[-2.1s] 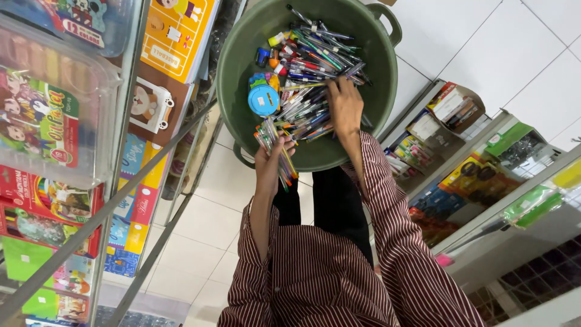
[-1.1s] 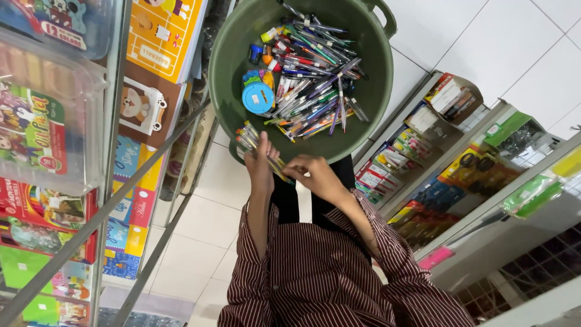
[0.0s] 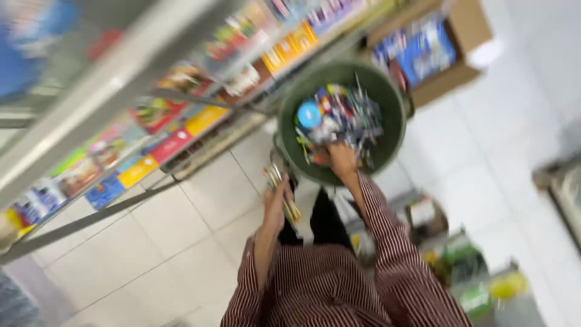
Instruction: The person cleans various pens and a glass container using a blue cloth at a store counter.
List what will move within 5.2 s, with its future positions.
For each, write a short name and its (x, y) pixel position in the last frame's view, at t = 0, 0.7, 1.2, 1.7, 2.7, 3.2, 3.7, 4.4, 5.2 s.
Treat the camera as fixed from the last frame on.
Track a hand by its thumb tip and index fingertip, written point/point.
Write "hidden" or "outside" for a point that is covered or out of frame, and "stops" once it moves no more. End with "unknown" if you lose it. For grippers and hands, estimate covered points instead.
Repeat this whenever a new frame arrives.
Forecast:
bunch of gel pens with colored caps: (282, 193) (244, 232) (93, 267) outside outside outside outside outside outside
left hand: (285, 178)/(285, 187) (238, 218)/(252, 213) (112, 279)/(107, 256) outside outside outside outside outside outside
right hand: (324, 154)/(325, 148) (232, 213)/(229, 197) (35, 321)/outside outside outside outside outside unknown

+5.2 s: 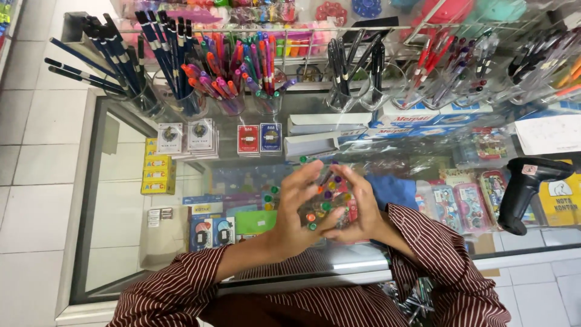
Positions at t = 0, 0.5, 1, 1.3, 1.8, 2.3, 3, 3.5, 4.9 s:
bunch of gel pens with colored caps: (327, 197) (330, 190) (329, 193) (321, 201) (316, 197) (311, 175) (312, 88) (310, 68) (301, 53)
clear glass cup with colored pens: (304, 204) (304, 204) (304, 204) (304, 204) (301, 198) (302, 177) (307, 109) (306, 89) (302, 87)
clear glass cup: (340, 98) (340, 98) (340, 98) (340, 98) (340, 98) (340, 98) (340, 98) hidden (346, 110)
bunch of black pens: (340, 67) (340, 67) (340, 67) (340, 67) (340, 67) (340, 67) (340, 67) (340, 67) (348, 79)
left hand: (341, 209)/(315, 182) (340, 219)/(351, 200) (351, 242)/(354, 240) (314, 258)/(268, 245) (315, 221)/(299, 176) (313, 197)/(285, 150) (314, 122)/(286, 86) (305, 107)/(288, 93) (315, 107)/(313, 85)
right hand: (325, 234)/(355, 183) (330, 219)/(336, 195) (336, 222)/(337, 210) (378, 209)/(366, 175) (322, 217)/(319, 151) (323, 205)/(329, 158) (313, 121)/(320, 101) (312, 113)/(318, 100) (345, 115)/(347, 111)

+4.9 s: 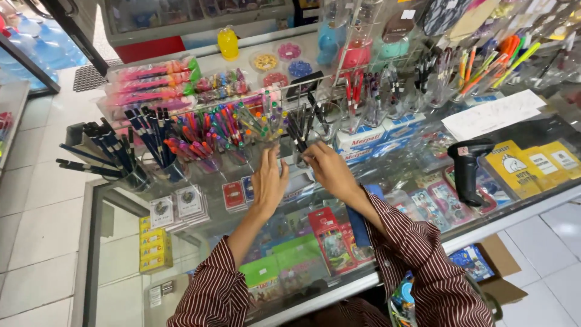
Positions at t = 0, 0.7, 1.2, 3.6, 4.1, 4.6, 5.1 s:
clear glass cup: (306, 154) (291, 220) (295, 196) (299, 212) (289, 186) (278, 199) (289, 215)
bunch of black pens: (299, 132) (284, 203) (284, 195) (290, 224) (283, 198) (272, 192) (284, 213)
blue cloth: (365, 216) (365, 216) (350, 158) (288, 113) (299, 155) (383, 210) (397, 188)
left hand: (283, 160)/(277, 144) (306, 233)/(297, 195) (299, 221)/(293, 195) (292, 227)/(303, 228) (304, 226)/(297, 191) (300, 219)/(290, 187) (298, 219)/(283, 187)
right hand: (307, 158)/(307, 155) (341, 223)/(346, 186) (354, 180)/(348, 155) (295, 137)/(294, 123) (311, 181)/(299, 166) (383, 197)/(381, 191) (291, 242)/(277, 172)

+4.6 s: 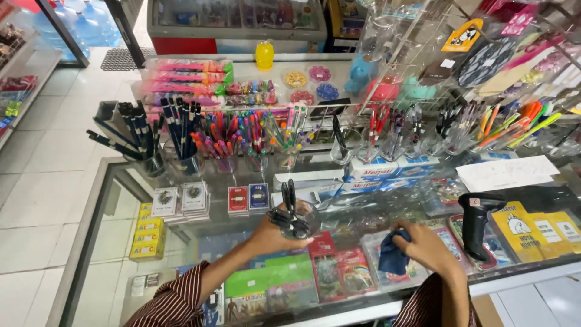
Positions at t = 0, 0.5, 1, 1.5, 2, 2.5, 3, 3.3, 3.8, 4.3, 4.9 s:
clear glass cup: (299, 221) (305, 230) (303, 221) (285, 216) (280, 214) (281, 214) (282, 209) (290, 212) (296, 226) (307, 237) (294, 217)
bunch of black pens: (288, 210) (302, 264) (359, 232) (335, 212) (332, 221) (347, 219) (345, 236) stops
blue cloth: (395, 252) (414, 233) (414, 233) (414, 233) (414, 233) (414, 233) (414, 233) (412, 230) (421, 255) (322, 242) (296, 215)
left hand: (310, 243)/(306, 209) (307, 242)/(300, 207) (310, 240)/(296, 203) (303, 226)/(278, 195) (300, 219)/(272, 192) (299, 219)/(273, 192) (301, 216)/(272, 190) (305, 218)/(281, 193) (312, 229)/(292, 207) (310, 240)/(316, 215) (306, 223)/(317, 211)
right hand: (397, 238)/(395, 232) (302, 268)/(302, 193) (344, 199)/(337, 220) (316, 219)/(325, 199) (302, 242)/(308, 209) (287, 240)/(307, 194) (385, 204)/(408, 188) (400, 228)/(407, 214) (457, 252)/(442, 236) (326, 255)/(312, 239) (301, 235)/(295, 226)

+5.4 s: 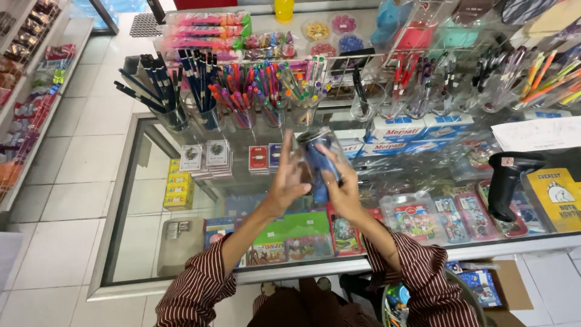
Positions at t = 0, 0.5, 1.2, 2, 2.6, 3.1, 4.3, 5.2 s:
clear glass cup: (320, 153) (310, 170) (311, 188) (323, 195) (324, 214) (303, 182) (300, 170) (307, 172)
blue cloth: (320, 166) (320, 187) (327, 180) (361, 162) (353, 197) (366, 160) (302, 179) (312, 192)
left hand: (311, 181)/(289, 136) (331, 197)/(330, 165) (312, 194)/(306, 160) (335, 221)/(331, 184) (328, 242)/(333, 207) (300, 190)/(325, 171) (307, 172)/(288, 156) (308, 172)/(294, 155)
right hand: (322, 171)/(317, 151) (331, 181)/(319, 168) (324, 201)/(322, 180) (388, 153)/(366, 148) (374, 181)/(365, 202) (398, 149)/(381, 146) (305, 190)/(293, 170) (310, 183)/(306, 165)

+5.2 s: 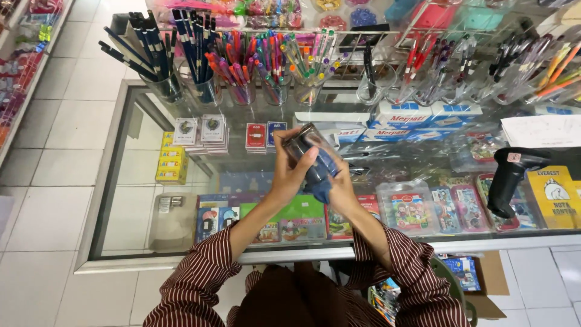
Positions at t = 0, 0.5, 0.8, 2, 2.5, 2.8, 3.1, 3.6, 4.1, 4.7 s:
clear glass cup: (310, 152) (305, 147) (307, 149) (271, 136) (286, 142) (301, 147) (308, 147) (320, 159) (247, 140) (251, 138)
blue cloth: (317, 173) (308, 158) (314, 172) (385, 175) (414, 187) stops
left hand: (312, 151)/(298, 132) (311, 150)/(294, 132) (313, 152)/(296, 131) (248, 120)/(272, 120) (264, 122)/(278, 125) (290, 135)/(305, 133) (302, 146)/(303, 135) (323, 168)/(308, 134) (268, 154)/(230, 120) (269, 152)/(232, 119)
right hand: (313, 163)/(309, 144) (308, 161)/(298, 144) (308, 162)/(299, 147) (384, 158)/(377, 150) (411, 156)/(431, 128) (317, 162)/(320, 125) (332, 142)/(324, 123) (324, 148)/(327, 122) (346, 160)/(325, 127) (342, 161)/(328, 122)

